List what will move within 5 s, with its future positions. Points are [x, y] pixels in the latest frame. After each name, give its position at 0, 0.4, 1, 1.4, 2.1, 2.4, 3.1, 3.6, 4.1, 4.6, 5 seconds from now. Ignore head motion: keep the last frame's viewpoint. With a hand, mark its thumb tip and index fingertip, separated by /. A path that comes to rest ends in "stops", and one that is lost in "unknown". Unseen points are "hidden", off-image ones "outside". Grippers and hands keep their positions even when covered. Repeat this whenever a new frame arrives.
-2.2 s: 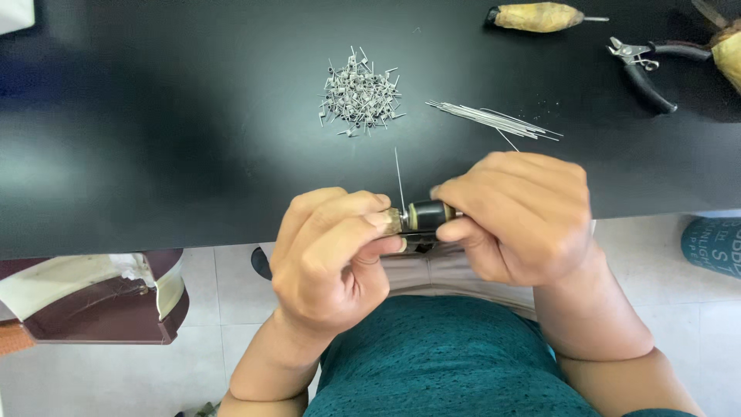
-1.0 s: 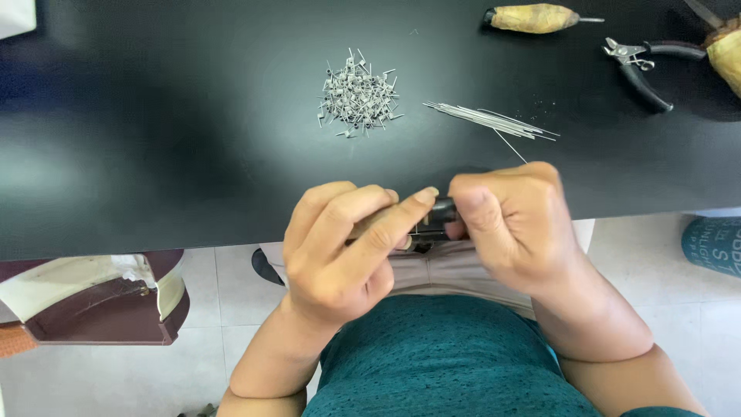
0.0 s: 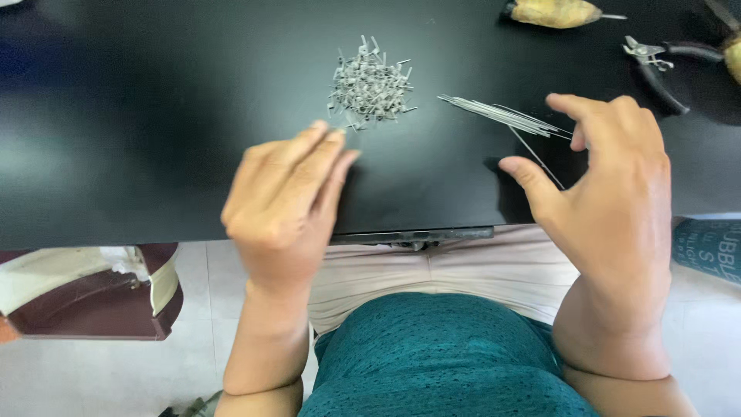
wooden-handled winding mandrel: [337, 165] [317, 144] [298, 165] [338, 209] [377, 198] [392, 203] [361, 197] [351, 189] [377, 197] [399, 250] [392, 272]
black cylindrical winding tool: hidden hidden hidden hidden hidden hidden hidden hidden [537, 140] [513, 220] [516, 220]
bundle of straight wires: [505, 116] [497, 125] [508, 128] [511, 148] [505, 142] [489, 137] [467, 144] [474, 142] [487, 143] stops
thin metal wire: hidden hidden hidden hidden hidden hidden hidden hidden hidden [441, 235] [422, 281]
left hand: [355, 145]/[339, 135] [316, 152]/[324, 111] [369, 169]/[334, 136] [380, 179]/[390, 166] [391, 179]/[428, 122] [398, 179]/[437, 114] [396, 175]/[418, 142] [414, 196]/[397, 145] [368, 183]/[388, 152] [399, 253]/[423, 216] [392, 279]/[421, 228]
right hand: [505, 161]/[553, 102] [518, 127]/[520, 134] [482, 130]/[503, 98] [538, 141]/[550, 125] [521, 179]/[562, 137] [503, 169]/[536, 125] [469, 131]/[469, 147] [472, 123]/[478, 140] [495, 122]/[491, 138] [444, 235]/[446, 229] [435, 272]/[428, 275]

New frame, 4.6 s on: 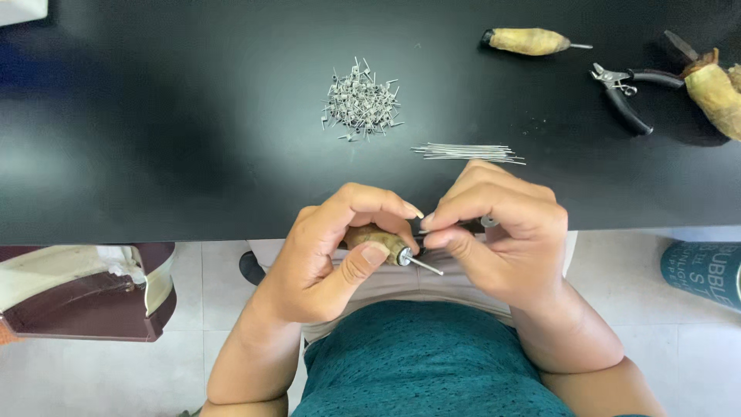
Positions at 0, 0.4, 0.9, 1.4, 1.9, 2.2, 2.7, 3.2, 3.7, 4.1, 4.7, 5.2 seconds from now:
wooden-handled winding mandrel: [384, 244] [377, 263] [372, 262] [377, 253] [373, 226] [374, 232] [390, 245] [392, 236] [392, 229] [397, 230] [399, 227] [359, 199]
black cylindrical winding tool: [489, 220] [490, 220] [493, 219] [495, 218] [438, 221] [435, 222] [426, 235] [426, 224] [425, 216] [433, 217] [436, 218] [443, 182]
thin metal wire: [424, 233] [405, 273] [397, 281] [421, 217] [390, 185] [392, 195] [409, 264] [401, 241] [401, 233] [405, 232] [410, 226] [387, 189]
left hand: [383, 246]/[408, 215] [375, 267]/[405, 225] [382, 267]/[408, 227] [367, 259]/[405, 235] [366, 228]/[390, 201] [371, 229]/[391, 209] [383, 248]/[390, 227] [374, 212]/[408, 207] [371, 201]/[409, 199] [372, 200]/[414, 199] [377, 198]/[411, 202] [369, 203]/[344, 178]
right hand: [426, 232]/[429, 228] [416, 265]/[411, 270] [424, 264]/[403, 269] [427, 229]/[462, 203] [434, 223]/[417, 200] [446, 215]/[423, 223] [444, 225]/[440, 235] [441, 210]/[438, 218] [438, 201]/[440, 211] [433, 239]/[424, 187] [421, 224]/[431, 197] [437, 183]/[415, 169]

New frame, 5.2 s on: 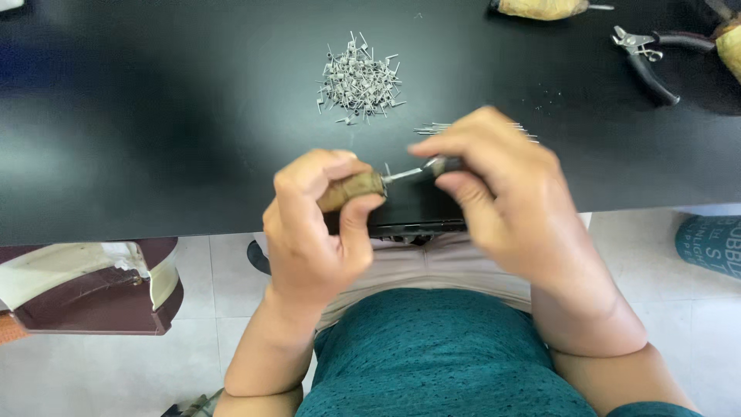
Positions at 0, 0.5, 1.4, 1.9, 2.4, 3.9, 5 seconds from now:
wooden-handled winding mandrel: [357, 188] [298, 131] [382, 241] [379, 243] [368, 205] [364, 239] [368, 219]
black cylindrical winding tool: [447, 166] hidden hidden hidden [454, 193] [445, 215] [442, 205]
thin metal wire: hidden hidden [413, 249] [402, 260] [389, 156] hidden [416, 224]
left hand: [368, 192]/[340, 166] [321, 107]/[305, 103] [381, 245]/[415, 194] [385, 248]/[411, 202] [359, 199]/[390, 175] [381, 205]/[426, 199] [390, 199]/[427, 187]
right hand: [441, 167]/[416, 153] [461, 119]/[467, 137] [425, 225]/[417, 249] [432, 234]/[411, 247] [434, 210]/[443, 179] [465, 220]/[468, 224] [469, 184]/[478, 235]

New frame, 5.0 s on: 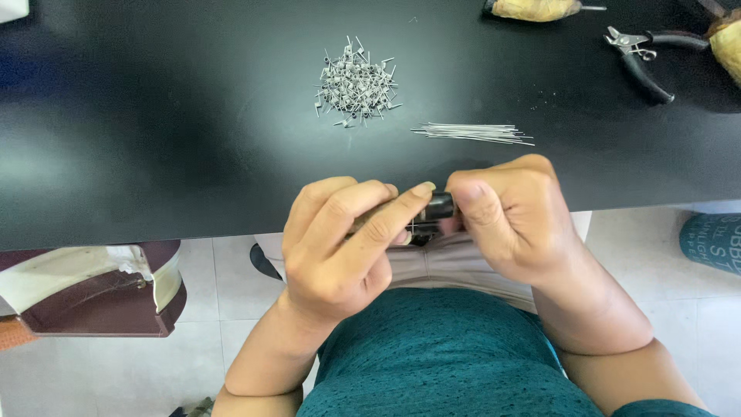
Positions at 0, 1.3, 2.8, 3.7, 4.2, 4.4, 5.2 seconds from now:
wooden-handled winding mandrel: [366, 220] [354, 177] [382, 247] [373, 205] [393, 221] [386, 219] hidden
black cylindrical winding tool: [439, 206] [460, 149] hidden [442, 196] [427, 215] [425, 209] [436, 208]
thin metal wire: [413, 225] [378, 164] hidden hidden hidden hidden hidden
thin metal wire: hidden hidden [406, 261] [391, 161] [417, 263] [414, 258] [410, 234]
left hand: [386, 200]/[424, 188] [363, 177]/[351, 157] [382, 260]/[416, 197] [370, 205]/[391, 181] [394, 229]/[407, 197] [385, 228]/[383, 203] [375, 202]/[416, 185]
right hand: [464, 185]/[475, 235] [455, 153]/[437, 145] [433, 235]/[416, 252] [436, 189]/[422, 176] [432, 227]/[438, 208] [439, 202]/[435, 205] [456, 180]/[472, 233]

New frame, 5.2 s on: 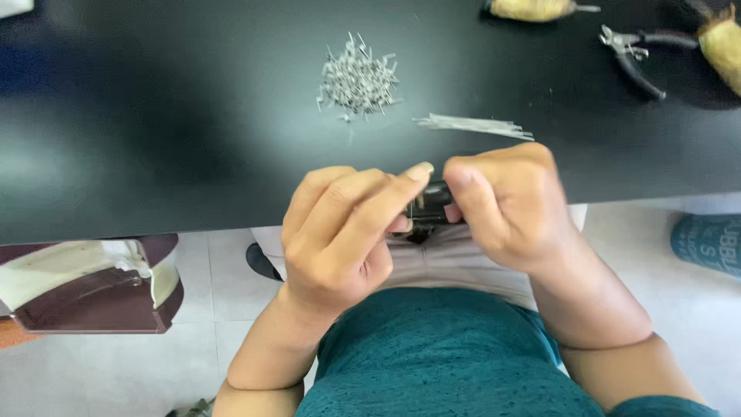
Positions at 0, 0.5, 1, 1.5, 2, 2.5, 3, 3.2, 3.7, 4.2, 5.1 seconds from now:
wooden-handled winding mandrel: hidden hidden hidden [405, 196] [343, 138] [307, 132] [382, 215] [384, 228] [383, 233] [382, 212] [375, 206]
black cylindrical winding tool: [435, 196] [432, 196] [436, 191] [442, 185] [456, 187] [470, 189] [486, 192] [488, 189] [494, 184] [500, 178] [432, 194]
thin metal wire: [411, 220] [408, 206] [413, 197] [421, 184] [362, 120] hidden hidden hidden hidden hidden hidden
thin metal wire: hidden hidden hidden hidden hidden hidden [425, 209] [418, 235] [408, 247] [418, 154] [398, 170]
left hand: [377, 187]/[417, 171] [370, 182]/[415, 171] [377, 183]/[412, 174] [402, 194]/[394, 217] [365, 137]/[353, 120] [310, 124]/[315, 97] [380, 219]/[409, 169] [389, 233]/[420, 176] [385, 240]/[415, 183] [380, 211]/[407, 181] [378, 201]/[397, 183]
right hand: [455, 166]/[471, 221] [451, 178]/[469, 219] [455, 164]/[465, 221] [459, 165]/[476, 210] [467, 126]/[479, 79] [466, 101]/[469, 119] [435, 190]/[442, 196] [434, 218]/[425, 227] [449, 210]/[417, 239] [463, 183]/[471, 156] [450, 186]/[430, 199]

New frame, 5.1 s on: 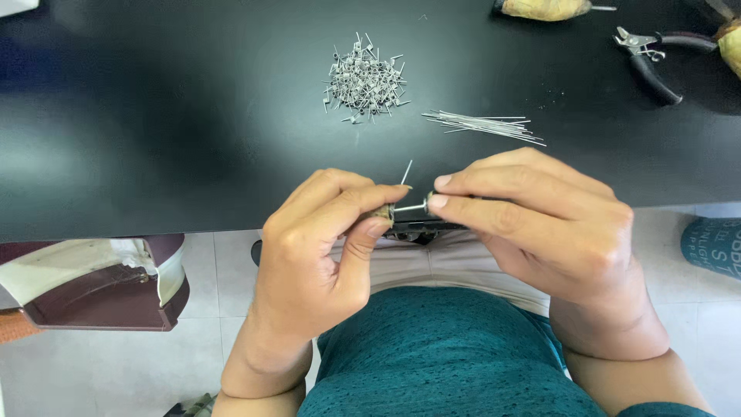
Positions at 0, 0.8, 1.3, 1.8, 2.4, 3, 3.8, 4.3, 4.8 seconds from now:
wooden-handled winding mandrel: [380, 214] hidden hidden hidden hidden [391, 197] [305, 140] [360, 195] [388, 242]
black cylindrical winding tool: [438, 203] [445, 216] [438, 213] [437, 207] [436, 201] [434, 187] [477, 176] [505, 169] hidden
thin metal wire: [404, 178] hidden hidden hidden [414, 208] [406, 192] hidden hidden hidden
left hand: [383, 209]/[402, 191] [388, 202]/[428, 199] [376, 201]/[417, 190] [377, 194]/[410, 194] [371, 188]/[413, 181] [372, 208]/[396, 216] [328, 117]/[310, 107] [356, 192]/[377, 151] [388, 252]/[422, 193]
right hand: [456, 195]/[435, 208] [470, 210]/[479, 234] [460, 205]/[481, 230] [462, 190]/[477, 225] [454, 172]/[470, 229] [433, 177]/[413, 180] [465, 109]/[471, 128] [454, 154]/[452, 166] [431, 244]/[423, 251]

